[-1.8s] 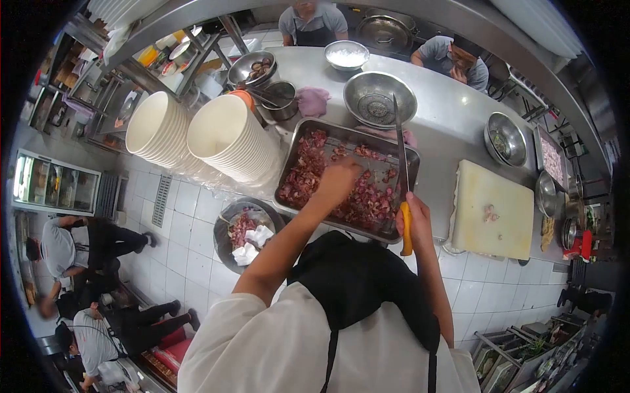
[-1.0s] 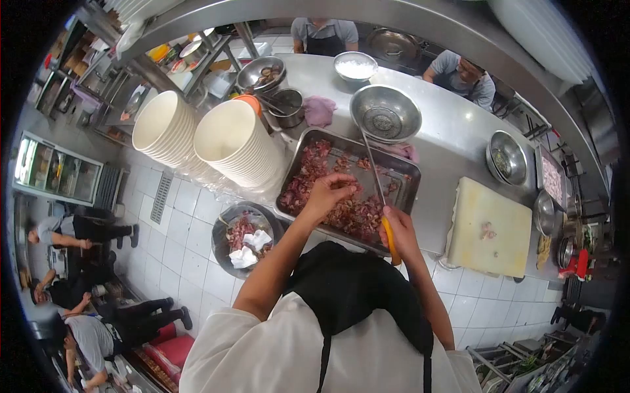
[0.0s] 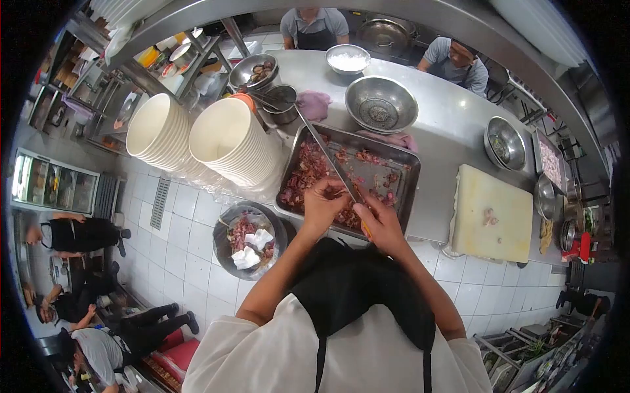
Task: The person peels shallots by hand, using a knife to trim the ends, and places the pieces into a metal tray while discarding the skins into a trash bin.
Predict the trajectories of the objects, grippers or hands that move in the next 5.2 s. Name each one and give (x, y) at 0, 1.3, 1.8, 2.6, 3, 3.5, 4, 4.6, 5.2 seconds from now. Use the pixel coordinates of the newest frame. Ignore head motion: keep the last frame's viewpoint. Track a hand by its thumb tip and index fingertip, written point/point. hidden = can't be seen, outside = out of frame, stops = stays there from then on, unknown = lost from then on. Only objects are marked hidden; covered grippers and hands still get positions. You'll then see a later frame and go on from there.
long knife with yellow handle: (340, 172) (356, 182) (355, 187) (342, 188) (343, 187) (353, 177) (341, 174) (352, 167) (332, 176)
small shallot: (345, 194) (331, 184) (343, 190) (340, 193) (341, 195) (340, 189) stops
left hand: (348, 195)/(347, 186) (331, 182)/(333, 181) (332, 186)/(339, 181) (340, 191)/(341, 186) (342, 195)/(341, 189) (338, 193)/(339, 184) (345, 194)/(344, 180) (336, 186)/(341, 181) (335, 184)/(344, 179)
right hand: (357, 208)/(357, 191) (365, 197)/(358, 195) (364, 203)/(358, 192) (355, 208)/(351, 196) (352, 201)/(349, 191) (367, 188)/(363, 204) (360, 202)/(353, 186) (368, 198)/(359, 183) (359, 212)/(358, 185)

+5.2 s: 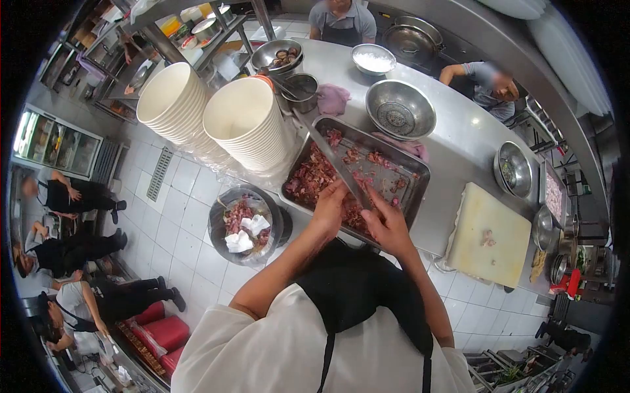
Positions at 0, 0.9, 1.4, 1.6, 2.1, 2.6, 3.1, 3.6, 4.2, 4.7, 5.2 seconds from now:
long knife with yellow handle: (345, 174) (360, 176) (368, 167) (367, 168) (348, 168) (364, 184) (348, 171) (367, 185) (363, 182) (374, 164) (373, 167)
left hand: (346, 182)/(356, 179) (350, 185)/(357, 185) (349, 183)/(356, 177) (350, 185)/(356, 177) (355, 191)/(359, 182) (351, 189)/(358, 181) (356, 195)/(360, 185) (357, 189)/(361, 179) stops
right hand: (367, 214)/(369, 187) (372, 207)/(366, 191) (380, 203)/(372, 188) (379, 204)/(373, 184) (368, 213)/(368, 189) (374, 212)/(371, 188) (367, 214)/(371, 189) (379, 211)/(374, 188) (371, 208)/(367, 188) (384, 198)/(373, 189) (382, 200)/(374, 184)

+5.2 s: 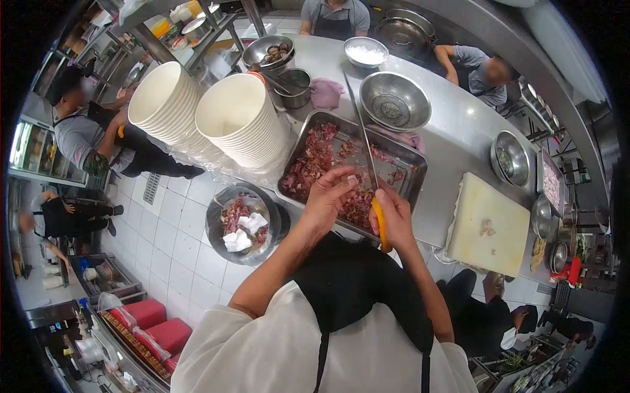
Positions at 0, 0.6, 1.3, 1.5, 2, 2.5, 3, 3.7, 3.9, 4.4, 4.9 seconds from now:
long knife with yellow handle: (370, 159) (343, 164) (368, 160) (368, 162) (342, 164) (366, 158) (357, 169) (373, 169) (364, 162) (341, 160) (328, 168)
small shallot: (352, 180) (350, 180) (351, 177) (350, 177) (352, 179) (355, 178) (351, 173) (347, 168) (346, 169) (344, 176) hidden
left hand: (349, 181)/(353, 170) (350, 188)/(352, 173) (349, 183)/(351, 169) (350, 182)/(351, 168) (351, 188)/(352, 172) (354, 184)/(355, 169) (344, 179)/(347, 176) (339, 169)/(346, 162) (338, 170)/(344, 162) (341, 179)/(345, 166) (347, 191)/(350, 176)
right hand: (380, 192)/(371, 176) (364, 203)/(365, 179) (377, 192)/(372, 176) (377, 193)/(374, 176) (362, 204)/(361, 181) (377, 194)/(368, 178) (375, 200)/(369, 179) (381, 197)/(375, 183) (375, 196)/(370, 178) (366, 203)/(363, 180) (360, 212)/(364, 183)

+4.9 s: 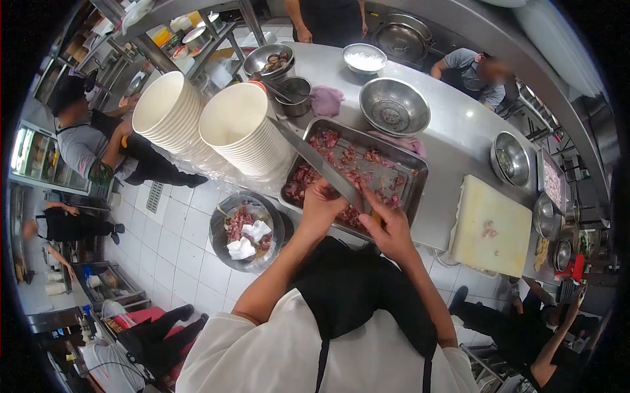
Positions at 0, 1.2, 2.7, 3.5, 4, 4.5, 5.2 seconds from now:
long knife with yellow handle: (331, 175) (364, 185) (338, 162) (358, 182) (357, 183) (325, 179) (332, 180)
right hand: (363, 217)/(366, 188) (374, 209)/(370, 189) (369, 217)/(371, 188) (372, 212)/(366, 190) (372, 211)/(367, 189) (361, 225)/(364, 193) (367, 225)/(370, 193)

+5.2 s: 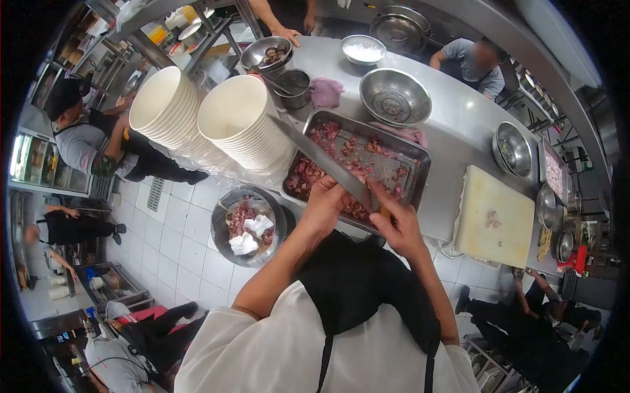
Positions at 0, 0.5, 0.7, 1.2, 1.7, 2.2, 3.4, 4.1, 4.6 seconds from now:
long knife with yellow handle: (335, 171) (331, 171) (332, 167) (328, 172) (330, 168) (379, 174) (377, 153) (363, 165) (330, 163)
right hand: (371, 215)/(373, 183) (368, 218)/(372, 184) (368, 217)/(372, 183) (368, 218)/(371, 181) (368, 215)/(372, 180) (385, 206)/(382, 182) (390, 195)/(384, 173) (379, 200)/(380, 174) (367, 212)/(372, 176)

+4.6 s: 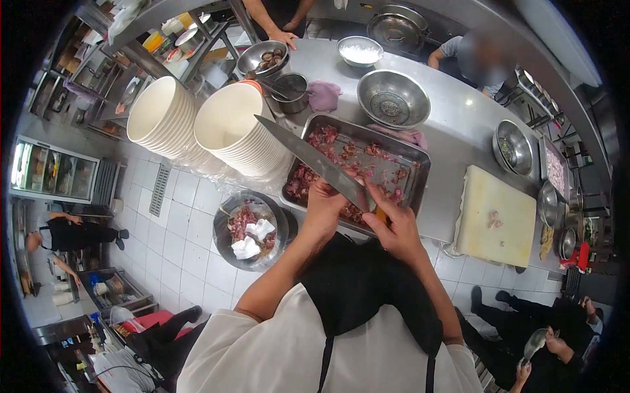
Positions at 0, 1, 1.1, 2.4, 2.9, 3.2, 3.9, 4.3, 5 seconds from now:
long knife with yellow handle: (328, 170) (359, 153) (360, 153) (362, 148) (315, 172) (318, 166) (366, 186) (371, 203) (422, 210)
small shallot: (356, 181) (354, 185) (352, 184) (348, 186) (340, 184) (336, 183) (325, 181) (452, 216) (508, 228)
left hand: (355, 189)/(352, 174) (351, 190)/(353, 176) (348, 189)/(350, 175) (348, 195)/(345, 179) (344, 196)/(345, 180) (341, 198)/(340, 181) (325, 184)/(327, 170) (448, 220)/(455, 213) (502, 234)/(505, 227)
right hand: (365, 218)/(370, 182) (378, 206)/(370, 187) (379, 205)/(371, 186) (369, 211)/(371, 185) (353, 218)/(356, 183) (351, 215)/(352, 183) (368, 194)/(365, 188) (374, 216)/(377, 200) (426, 230)/(420, 216)

